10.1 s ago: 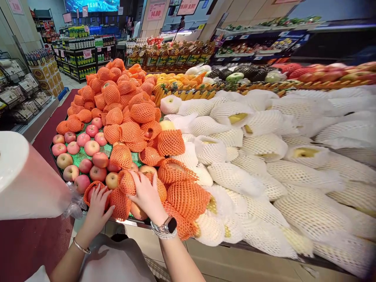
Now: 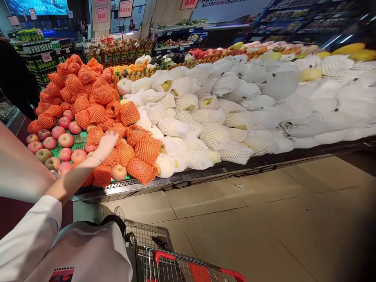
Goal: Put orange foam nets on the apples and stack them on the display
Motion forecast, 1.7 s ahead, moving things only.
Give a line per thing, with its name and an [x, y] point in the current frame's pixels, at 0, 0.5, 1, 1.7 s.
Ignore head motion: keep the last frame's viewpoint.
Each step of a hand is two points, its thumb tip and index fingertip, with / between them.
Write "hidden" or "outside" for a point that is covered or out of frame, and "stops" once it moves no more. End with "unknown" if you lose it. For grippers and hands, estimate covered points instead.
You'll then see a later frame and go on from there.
orange foam net: hidden hidden [195, 201] [115, 159]
left hand: [112, 139]/[116, 137] [122, 158]/[118, 144] [121, 154]/[115, 150] [100, 160]/[98, 160]

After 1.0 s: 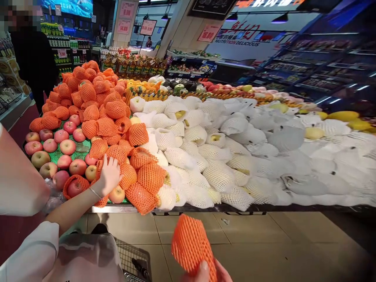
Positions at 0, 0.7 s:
orange foam net: [193, 246] [117, 182]
left hand: [123, 174]/[117, 167] [102, 182]/[100, 180]
right hand: [196, 249]/[210, 255] [124, 179]/[120, 173]

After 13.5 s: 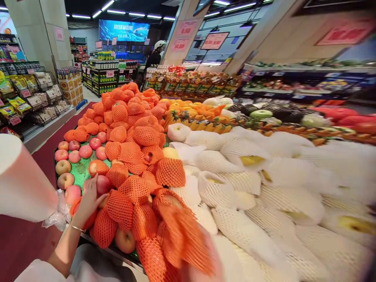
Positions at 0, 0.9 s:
left hand: [105, 192]/[100, 175] [97, 205]/[97, 199]

